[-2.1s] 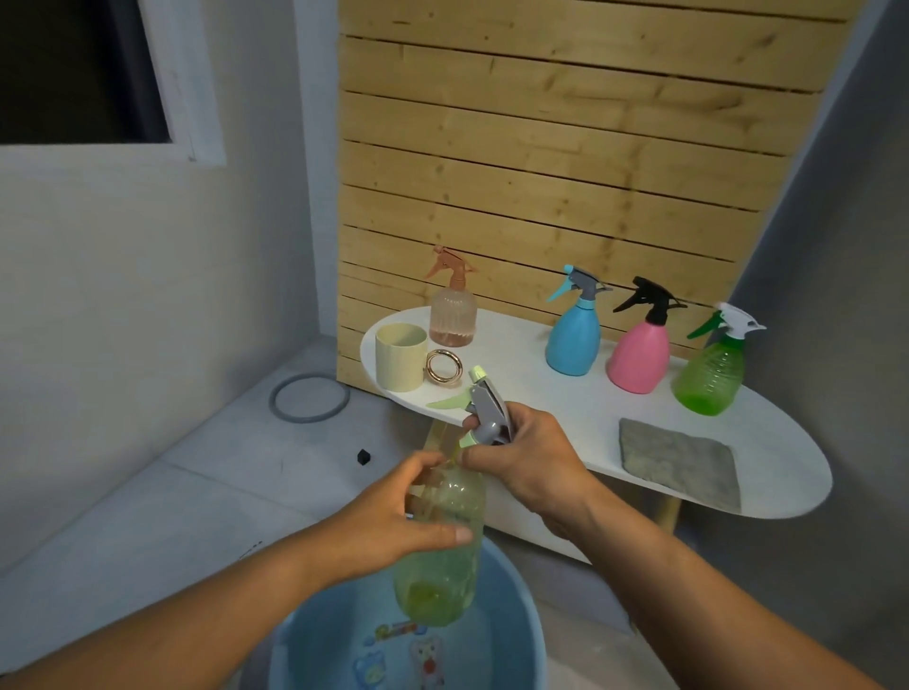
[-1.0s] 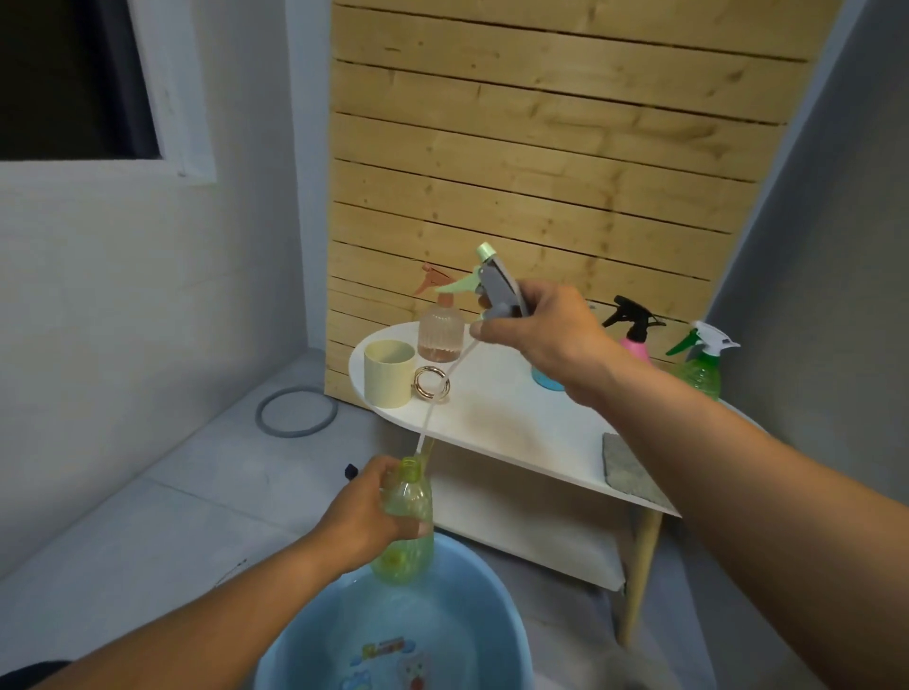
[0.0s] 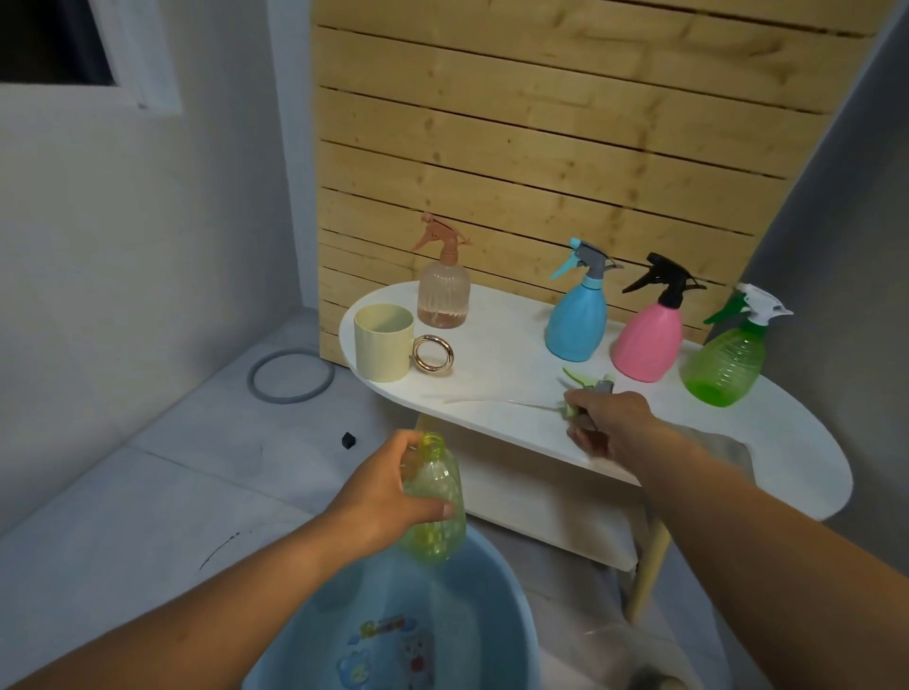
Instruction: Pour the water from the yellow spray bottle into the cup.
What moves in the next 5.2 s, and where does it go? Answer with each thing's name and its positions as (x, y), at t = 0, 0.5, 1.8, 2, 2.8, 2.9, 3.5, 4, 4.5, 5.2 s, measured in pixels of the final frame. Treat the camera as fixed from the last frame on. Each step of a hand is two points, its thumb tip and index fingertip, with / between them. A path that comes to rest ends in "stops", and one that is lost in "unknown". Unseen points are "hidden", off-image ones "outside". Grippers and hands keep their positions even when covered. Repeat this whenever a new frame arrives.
translucent yellow-green bottle: (433, 498) (417, 487) (364, 524) (362, 566) (354, 603) (354, 600) (347, 593) (344, 540) (341, 507) (369, 522)
cream cup with gold ring handle: (384, 341) (384, 341) (380, 365) (382, 442) (444, 594) (446, 591) (408, 619) (423, 583) (429, 468) (418, 455)
left hand: (455, 507)/(433, 442) (439, 495)/(417, 433) (382, 543)/(372, 478) (376, 585)/(360, 526) (372, 627)/(354, 574) (372, 622)/(354, 568) (367, 619)/(350, 566) (363, 553)/(346, 497) (361, 520)/(357, 447) (390, 545)/(377, 467)
right hand: (563, 399)/(575, 409) (531, 340)/(543, 336) (430, 356)/(444, 385) (425, 428)/(444, 456) (476, 611)/(468, 601) (472, 608)/(470, 599) (443, 614)/(446, 627) (460, 584)/(479, 593) (478, 453)/(522, 463) (466, 435)/(505, 460)

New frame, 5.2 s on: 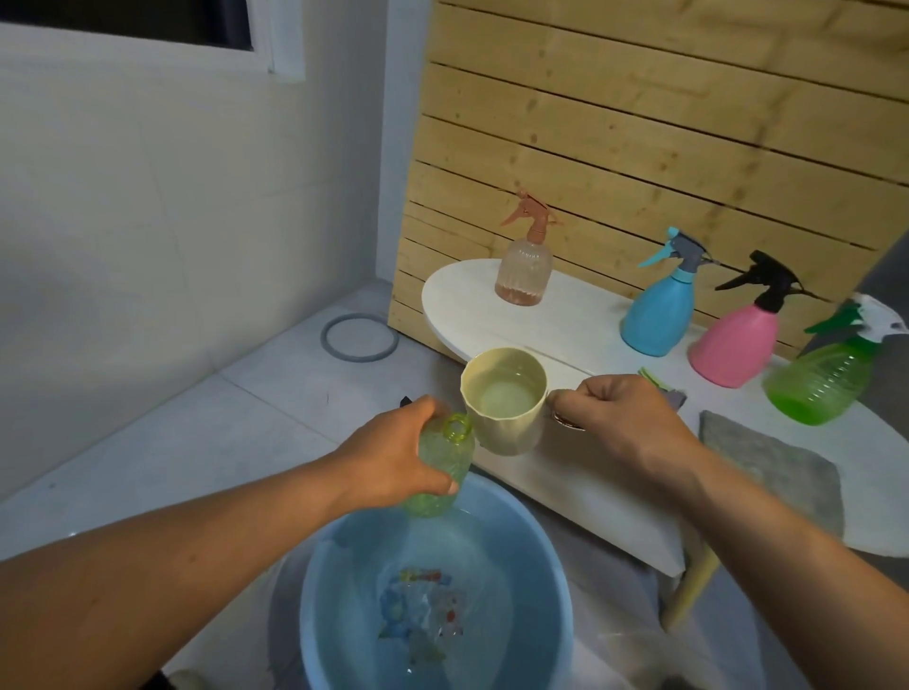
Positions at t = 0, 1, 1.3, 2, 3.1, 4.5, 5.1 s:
translucent yellow-green bottle: (442, 461) (436, 468) (437, 468) (441, 477) (439, 479) (445, 485) (443, 486)
left hand: (459, 484)/(453, 414) (455, 493)/(445, 423) (452, 494)/(443, 421) (459, 498)/(453, 427) (462, 501)/(455, 430) (465, 505)/(458, 436) (466, 508)/(458, 441)
right hand: (549, 392)/(586, 421) (542, 401)/(582, 437) (538, 402)/(565, 437) (545, 402)/(566, 432) stops

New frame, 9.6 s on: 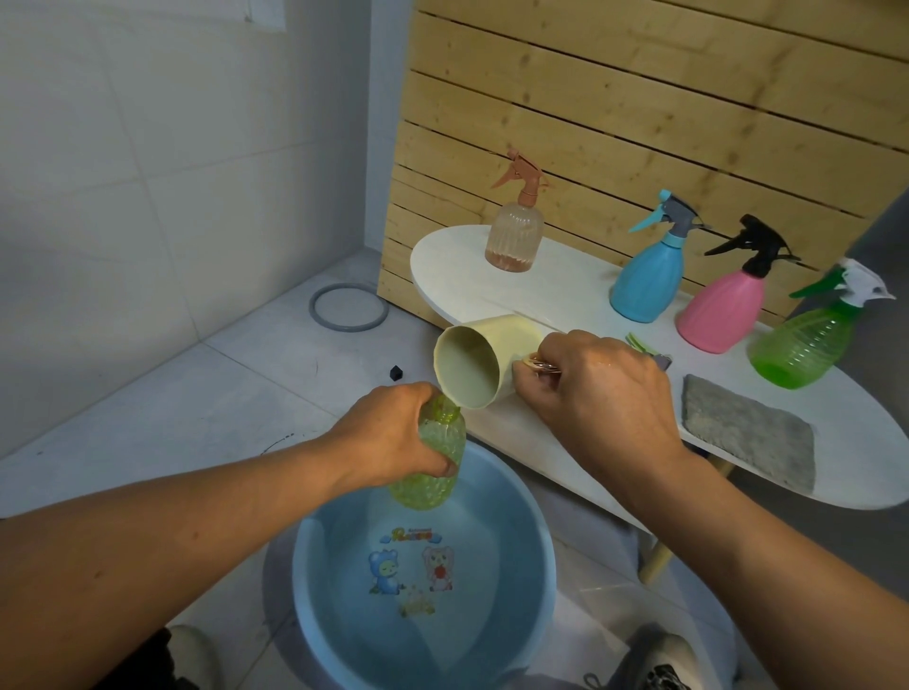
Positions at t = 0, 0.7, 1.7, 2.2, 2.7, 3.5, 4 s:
translucent yellow-green bottle: (433, 450) (433, 450) (433, 448) (431, 446) (406, 459) (389, 536) (384, 539)
cream cup with gold ring handle: (484, 361) (482, 359) (477, 348) (471, 342) (460, 401) (447, 512) (449, 518)
left hand: (459, 471)/(448, 414) (459, 471)/(447, 416) (459, 467)/(447, 413) (460, 464)/(448, 400) (421, 481)/(416, 425) (396, 564)/(396, 511) (405, 575)/(390, 512)
right hand: (524, 360)/(551, 387) (518, 358)/(541, 373) (514, 360)/(543, 378) (508, 364)/(538, 377) (494, 391)/(504, 432) (467, 541)/(473, 540) (491, 579)/(481, 568)

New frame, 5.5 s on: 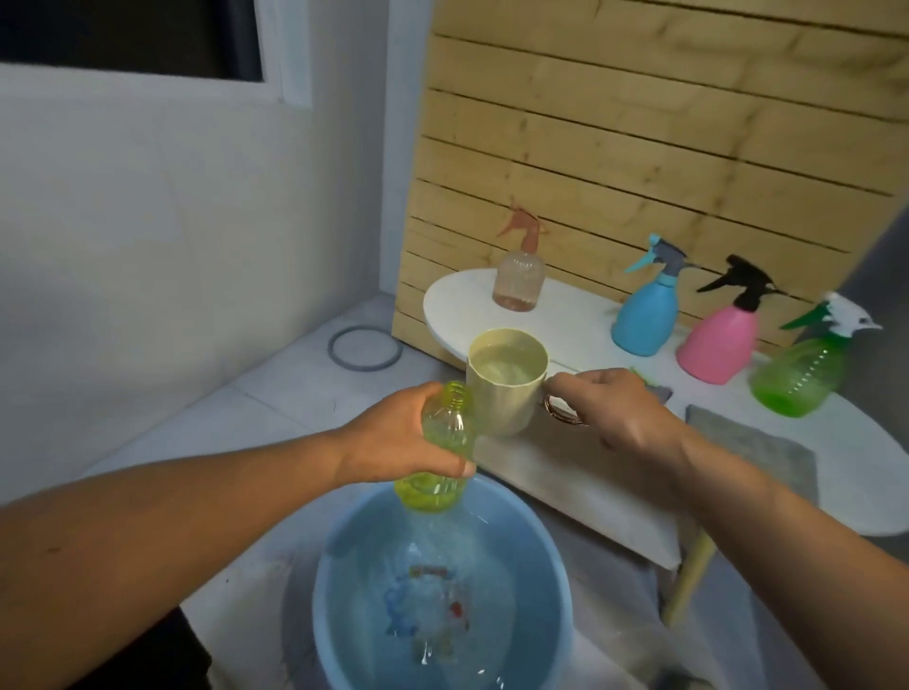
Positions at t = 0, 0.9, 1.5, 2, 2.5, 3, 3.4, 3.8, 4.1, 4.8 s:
cream cup with gold ring handle: (506, 378) (502, 369) (490, 372) (485, 371) stops
right hand: (546, 384)/(582, 398) (540, 369)/(573, 397) (530, 369)/(565, 403) (525, 369)/(559, 405) (525, 370)/(551, 406) (526, 372)/(556, 407) stops

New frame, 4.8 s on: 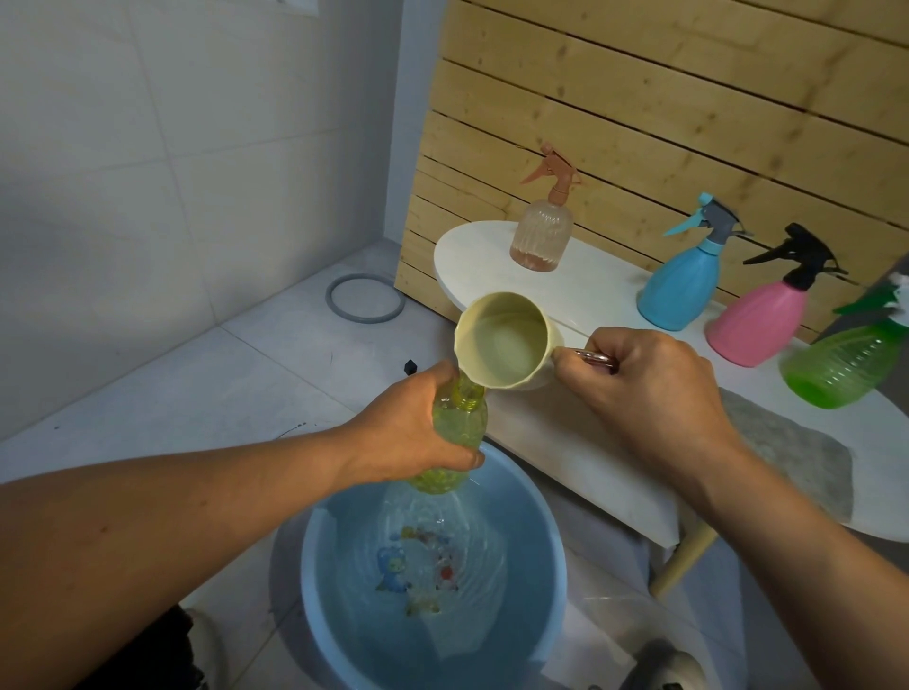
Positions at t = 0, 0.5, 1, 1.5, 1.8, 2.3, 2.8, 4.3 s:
right hand: (561, 348)/(595, 388) (560, 345)/(589, 386) (564, 346)/(597, 384) (564, 345)/(598, 386) (565, 347)/(608, 389) (566, 347)/(603, 386) (570, 351)/(616, 388) (569, 347)/(612, 388)

